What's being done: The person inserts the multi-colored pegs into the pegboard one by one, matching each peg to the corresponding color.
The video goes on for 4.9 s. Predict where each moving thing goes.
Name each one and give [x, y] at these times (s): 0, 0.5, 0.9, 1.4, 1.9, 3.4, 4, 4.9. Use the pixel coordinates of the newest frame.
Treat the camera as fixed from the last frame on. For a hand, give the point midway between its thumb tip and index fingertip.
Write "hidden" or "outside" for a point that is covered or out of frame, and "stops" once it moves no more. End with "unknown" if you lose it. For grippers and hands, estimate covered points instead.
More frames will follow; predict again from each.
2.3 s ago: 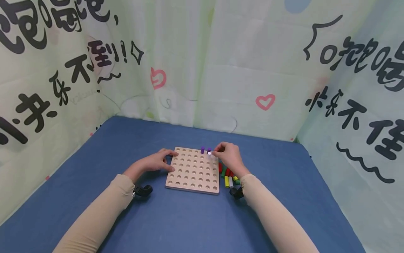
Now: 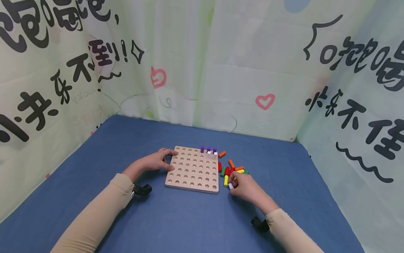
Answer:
white peg: [231, 186] [229, 182] [221, 172] [212, 159] [205, 151] [202, 154] stops
right hand: [235, 186] [234, 177] [227, 167] [221, 155] [214, 148] [213, 150] [223, 150] [227, 155]

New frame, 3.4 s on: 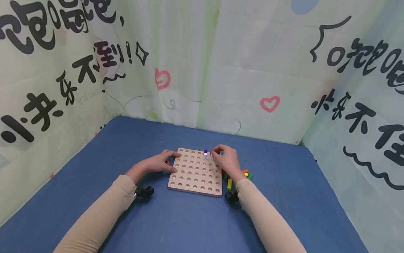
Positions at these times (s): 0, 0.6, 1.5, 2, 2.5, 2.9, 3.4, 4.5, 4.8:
orange peg: hidden hidden [225, 159] [227, 160] [228, 160] [228, 151] [223, 156] [218, 165] [218, 164]
right hand: [217, 152] [226, 153] [230, 157] [231, 159] [234, 159] [232, 150] [229, 152] [223, 160] [222, 162]

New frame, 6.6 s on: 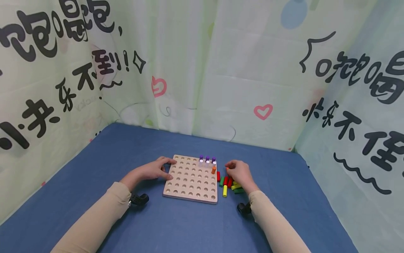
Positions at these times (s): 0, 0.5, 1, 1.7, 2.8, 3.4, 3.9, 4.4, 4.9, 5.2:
orange peg: [228, 174] [226, 168] [221, 165] [210, 165] [207, 169] stops
right hand: [231, 167] [229, 162] [225, 159] [217, 159] [212, 162] [219, 161] [230, 166] [240, 174] [243, 175] [243, 171]

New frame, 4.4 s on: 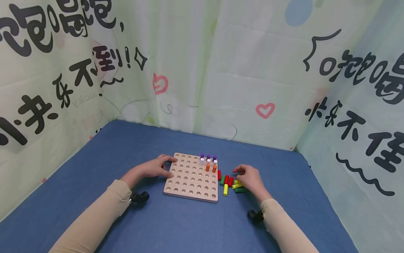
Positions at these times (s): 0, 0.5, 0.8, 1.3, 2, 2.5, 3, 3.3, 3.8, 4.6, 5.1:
orange peg: hidden [241, 174] [240, 171] [234, 172] [222, 166] [214, 163] [206, 163] [203, 164] stops
right hand: [241, 173] [244, 174] [244, 171] [239, 166] [231, 163] [223, 160] [215, 159] [212, 161] [210, 163] [218, 160] [223, 170]

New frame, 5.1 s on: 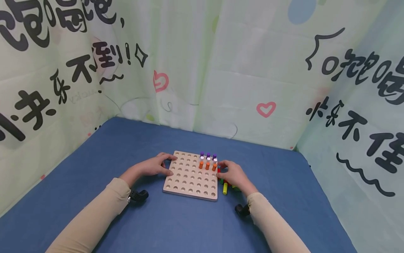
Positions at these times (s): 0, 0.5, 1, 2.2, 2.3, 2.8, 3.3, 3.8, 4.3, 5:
right hand: [223, 168] [224, 171] [226, 164] [222, 168] [221, 168] [221, 166] [220, 169] [228, 170] [230, 176] [231, 171]

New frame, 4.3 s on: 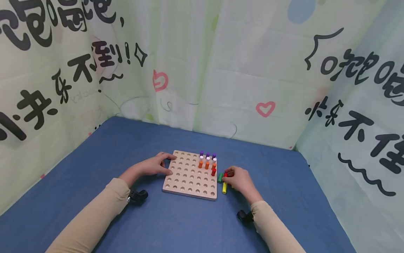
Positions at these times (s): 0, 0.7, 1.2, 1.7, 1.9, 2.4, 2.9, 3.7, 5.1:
red peg: [225, 175] [227, 172] [225, 171] [219, 168] [217, 167] [209, 166] [207, 169] stops
right hand: [229, 175] [231, 170] [229, 167] [224, 163] [224, 161] [217, 161] [215, 165] [213, 166] [232, 175]

